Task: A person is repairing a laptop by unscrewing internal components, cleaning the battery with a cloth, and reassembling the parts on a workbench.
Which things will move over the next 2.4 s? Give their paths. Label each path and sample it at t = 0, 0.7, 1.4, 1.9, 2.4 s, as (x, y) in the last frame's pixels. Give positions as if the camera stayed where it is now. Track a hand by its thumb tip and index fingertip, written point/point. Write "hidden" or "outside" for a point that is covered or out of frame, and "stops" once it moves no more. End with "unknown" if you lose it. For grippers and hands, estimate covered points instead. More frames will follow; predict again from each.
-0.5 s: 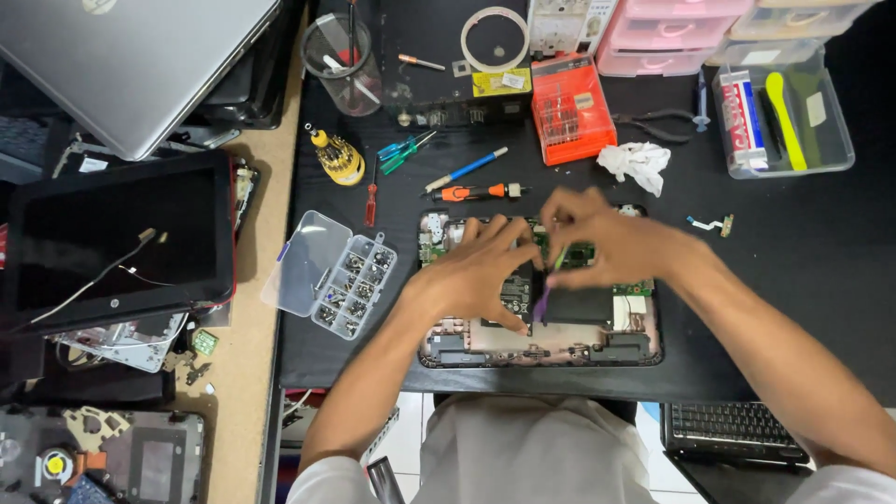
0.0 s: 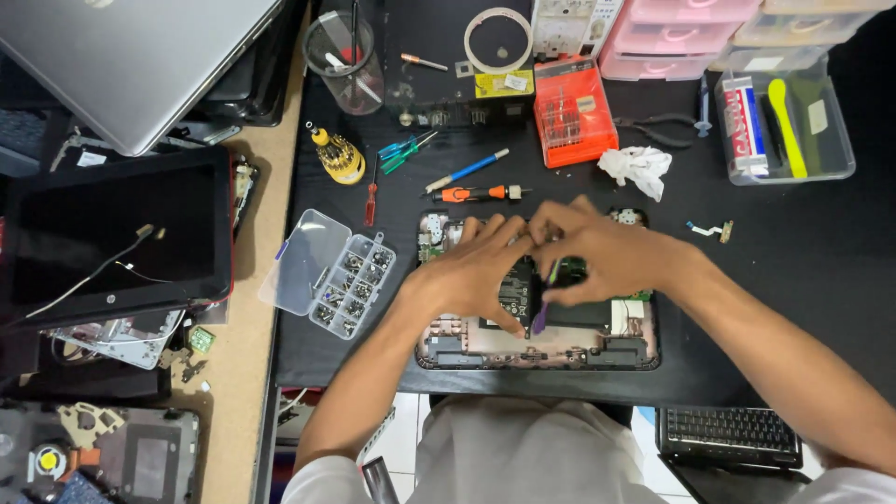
purple and green brush: (546, 294) (550, 270) (558, 254) (555, 266) (548, 286)
right hand: (546, 305)/(552, 283) (551, 278)/(556, 256) (565, 260)/(571, 234) (556, 276)/(559, 249) (549, 294)/(554, 274)

